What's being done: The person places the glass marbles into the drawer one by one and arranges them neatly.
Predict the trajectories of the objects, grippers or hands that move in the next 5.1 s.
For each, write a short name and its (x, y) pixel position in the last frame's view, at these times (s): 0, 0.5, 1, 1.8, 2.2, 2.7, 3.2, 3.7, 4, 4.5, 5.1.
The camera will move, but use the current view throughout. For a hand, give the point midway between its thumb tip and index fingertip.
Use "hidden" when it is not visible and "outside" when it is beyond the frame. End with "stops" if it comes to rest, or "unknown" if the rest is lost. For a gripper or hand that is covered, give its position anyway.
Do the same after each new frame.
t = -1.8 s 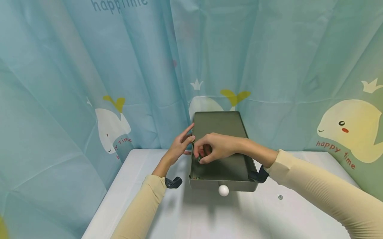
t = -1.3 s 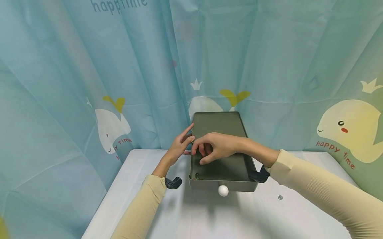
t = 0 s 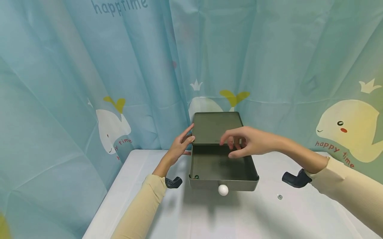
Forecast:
right hand: (226, 153) (244, 150) (259, 153) (276, 169) (280, 176) (279, 189) (278, 195) (279, 198) stops

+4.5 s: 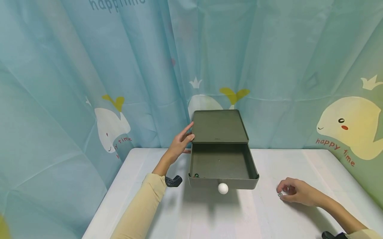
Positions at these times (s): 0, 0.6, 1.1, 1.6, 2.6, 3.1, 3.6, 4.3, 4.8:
clear glass marble: (279, 195) (280, 194) (280, 193) (279, 192) (282, 169) (280, 156) (277, 146) (273, 137) (267, 135)
right hand: (281, 197) (281, 197) (282, 195) (282, 194) (283, 172) (281, 159) (278, 149) (274, 140) (268, 139)

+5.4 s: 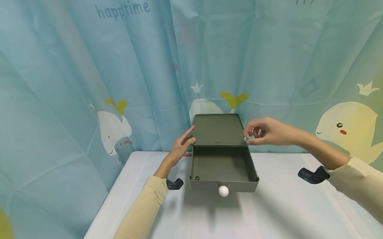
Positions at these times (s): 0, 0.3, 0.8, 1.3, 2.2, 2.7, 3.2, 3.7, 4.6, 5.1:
clear glass marble: (247, 139) (234, 141) (214, 145) (203, 148) (197, 153) (197, 154) (198, 154) (202, 175) stops
right hand: (247, 142) (235, 145) (215, 149) (204, 153) (198, 158) (197, 160) (198, 160) (197, 160) (199, 156) (205, 153)

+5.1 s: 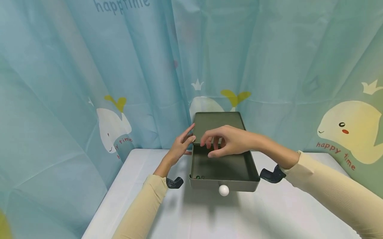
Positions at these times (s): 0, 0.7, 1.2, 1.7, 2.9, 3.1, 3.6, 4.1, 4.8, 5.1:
right hand: (205, 152) (229, 155) (253, 161) (265, 170) (251, 198) (247, 201) (234, 202) (225, 200) (221, 196) (221, 195)

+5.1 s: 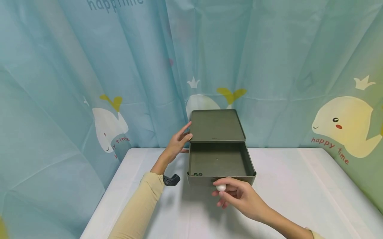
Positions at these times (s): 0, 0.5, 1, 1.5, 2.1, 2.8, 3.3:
dark green drawer with white knob: (221, 169) (221, 167) (219, 159) (218, 152) (218, 147) stops
right hand: (218, 192) (217, 191) (215, 180) (214, 167) (213, 157) (214, 154) (215, 154)

